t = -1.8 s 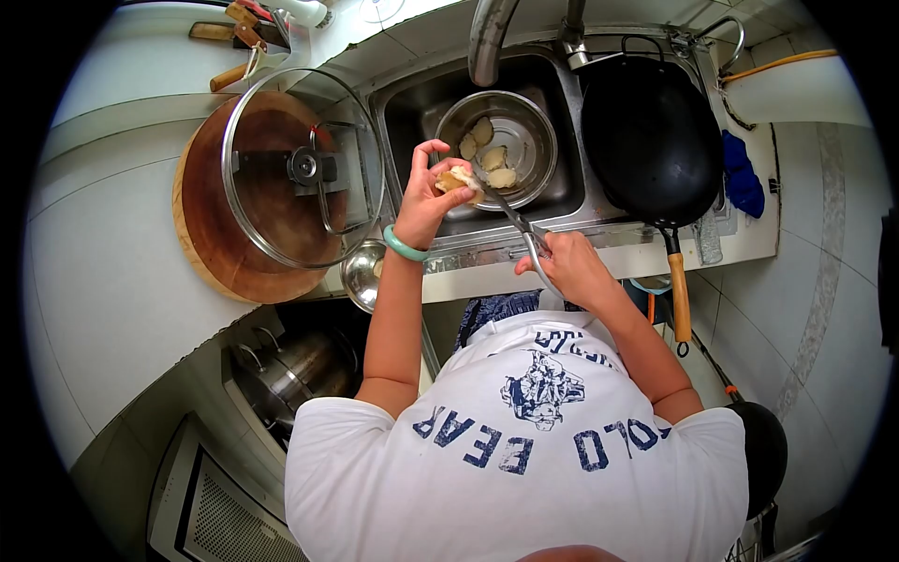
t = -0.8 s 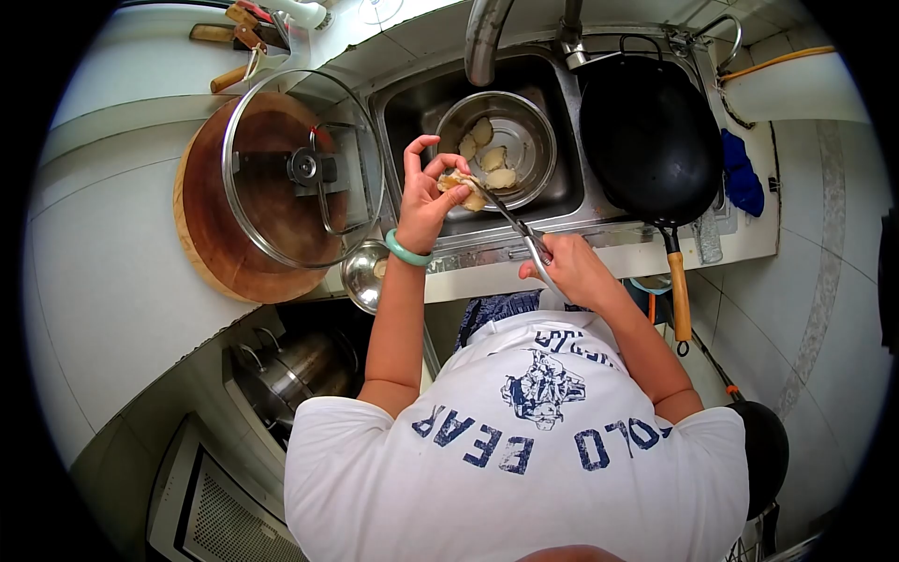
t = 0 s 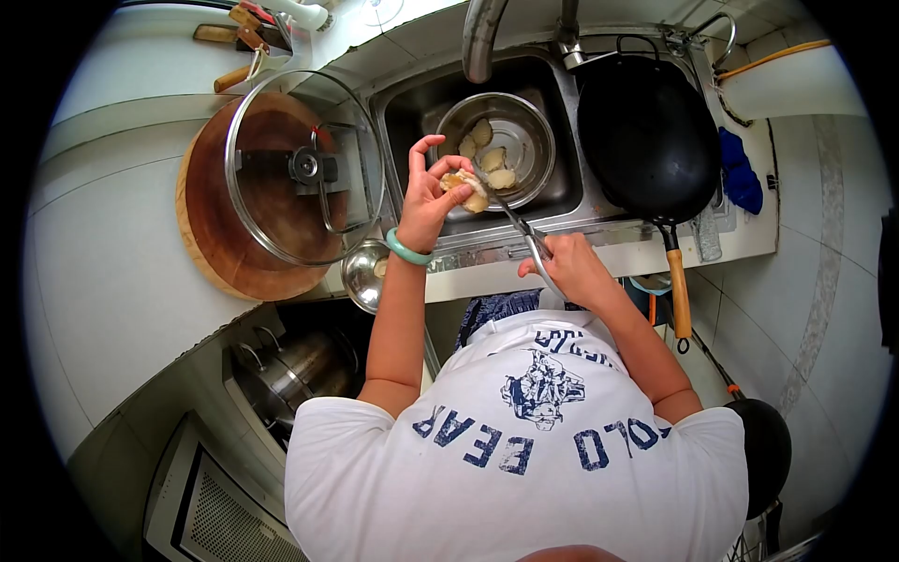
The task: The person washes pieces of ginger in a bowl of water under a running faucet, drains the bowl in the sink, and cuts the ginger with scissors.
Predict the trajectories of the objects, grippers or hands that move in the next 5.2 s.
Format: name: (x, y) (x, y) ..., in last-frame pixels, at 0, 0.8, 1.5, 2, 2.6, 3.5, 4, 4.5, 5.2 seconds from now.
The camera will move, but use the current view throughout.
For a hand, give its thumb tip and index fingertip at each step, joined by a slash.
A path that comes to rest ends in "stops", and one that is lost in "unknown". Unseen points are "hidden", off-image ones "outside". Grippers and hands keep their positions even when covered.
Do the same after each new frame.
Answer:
metal kitchen scissors: (520, 225) (511, 199) (500, 210) (497, 205) (500, 205) (502, 207) (520, 193) (517, 183) (518, 192)
pale ginger piece: (465, 188) (438, 183) (444, 173) (456, 171) (460, 173) (455, 168) (462, 166) (455, 165) (434, 184)
left hand: (473, 188)/(445, 140) (437, 174)/(439, 169) (433, 167)/(440, 152) (452, 165)/(450, 158) (460, 165)/(454, 157) (460, 164)/(454, 153) (456, 162)/(456, 148) (455, 166)/(457, 159) (434, 193)/(429, 178)
right hand: (523, 267)/(537, 265) (502, 229)/(539, 234) (495, 241)/(522, 241) (489, 245)/(519, 241) (498, 237)/(522, 243) (498, 241)/(521, 248) (511, 213)/(528, 236) (506, 202)/(515, 225) (509, 212)/(527, 235)

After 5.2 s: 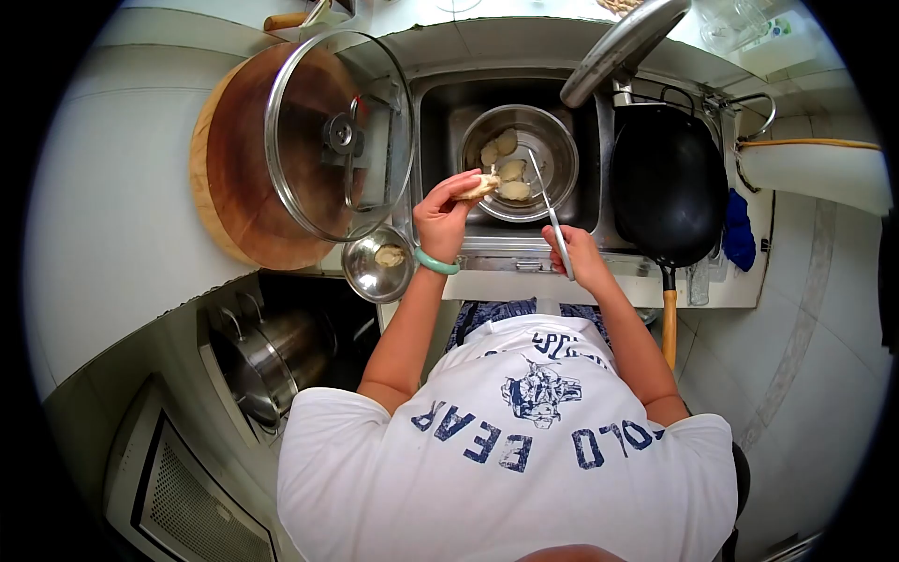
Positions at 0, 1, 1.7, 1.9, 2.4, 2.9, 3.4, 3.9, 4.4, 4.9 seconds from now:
metal kitchen scissors: (551, 211) (525, 197) (527, 177) (529, 181) (545, 153) (533, 158) (513, 216) (531, 220) (532, 217) (536, 207)
pale ginger piece: (479, 185) (449, 215) (500, 212) (494, 216) (483, 204) (437, 226) (465, 206) (493, 193) (494, 190) (470, 203)
left hand: (476, 194)/(477, 178) (444, 223)/(437, 211) (494, 218)/(492, 205) (497, 214)/(496, 198) (489, 210)/(486, 191) (440, 234)/(423, 207) (454, 205)/(455, 192) (495, 187)/(498, 177) (498, 184)/(498, 176) (470, 203)/(468, 187)
right hand: (541, 228)/(549, 253) (512, 217)/(535, 228) (511, 214)/(513, 211) (519, 215)/(521, 216) (532, 189)/(548, 191) (531, 192)/(549, 192) (527, 212)/(524, 248) (551, 220)/(536, 259) (540, 224)/(547, 258) (529, 210)/(545, 241)

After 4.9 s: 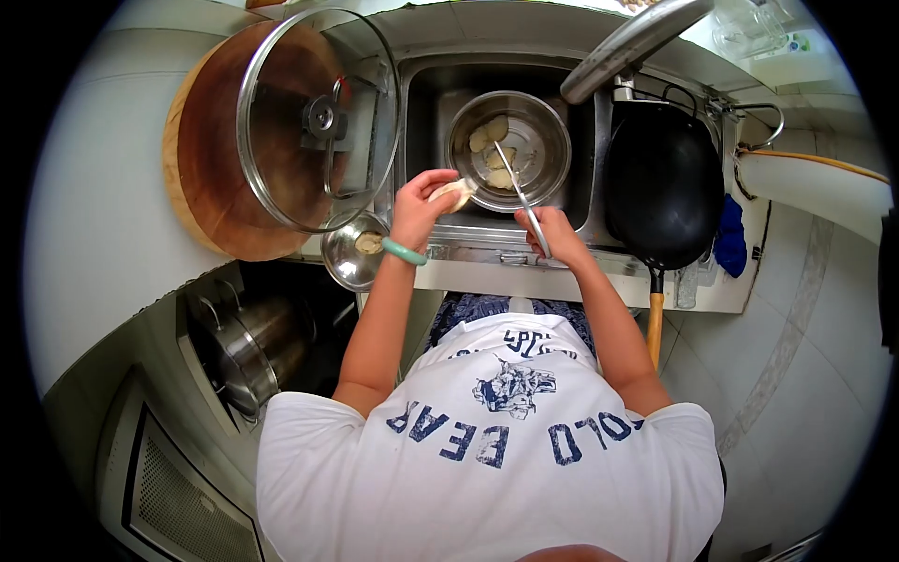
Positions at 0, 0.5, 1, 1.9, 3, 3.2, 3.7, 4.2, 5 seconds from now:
metal kitchen scissors: (524, 201) (530, 186) (540, 202) (553, 200) (544, 211) (540, 211) (539, 215) stops
pale ginger piece: (455, 192) (369, 242) stops
pale ginger piece: (500, 157) (500, 157) (500, 157) (520, 152) (516, 158) stops
left hand: (455, 195)/(454, 177) (372, 240)/(368, 230) (492, 159)/(495, 149) (512, 150)/(520, 144) (517, 169)/(522, 155) (519, 168)/(522, 155) (525, 163)/(521, 153) (521, 164)/(519, 154) (514, 156)/(518, 153)
right hand: (517, 204)/(532, 237) (514, 191)/(542, 214) (532, 210)/(541, 235) (552, 209)/(542, 230) (522, 245)/(559, 238) (523, 245)/(555, 241) (532, 232)/(525, 246) (533, 235)/(527, 248) (536, 247)/(536, 255)

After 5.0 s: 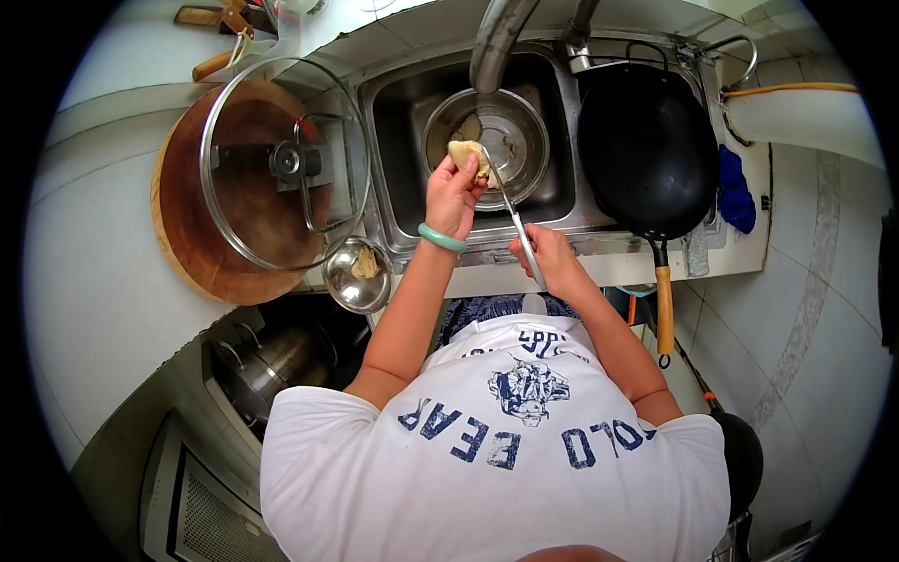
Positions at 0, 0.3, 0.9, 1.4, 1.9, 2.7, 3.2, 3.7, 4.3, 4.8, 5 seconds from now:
pale ginger piece: (468, 157) (475, 160) (474, 160) (470, 163) (476, 170) (478, 175) (475, 173) stops
left hand: (472, 157)/(477, 153) (478, 159)/(484, 157) (476, 158)/(482, 154) (470, 161)/(477, 151) (478, 170)/(482, 156) (476, 166)/(486, 166) (473, 162)/(481, 162) (477, 166)/(484, 168) (477, 170)/(480, 170) (473, 164)/(475, 155) (473, 169)/(474, 156)
right hand: (514, 244)/(518, 251) (505, 245)/(528, 249) (509, 238)/(521, 245) (510, 241)/(521, 249) (509, 249)/(526, 253) (503, 260)/(537, 258) (513, 252)/(530, 258) (510, 248)/(532, 253) (504, 252)/(529, 252) (519, 252)/(524, 253) (516, 254)/(531, 252)

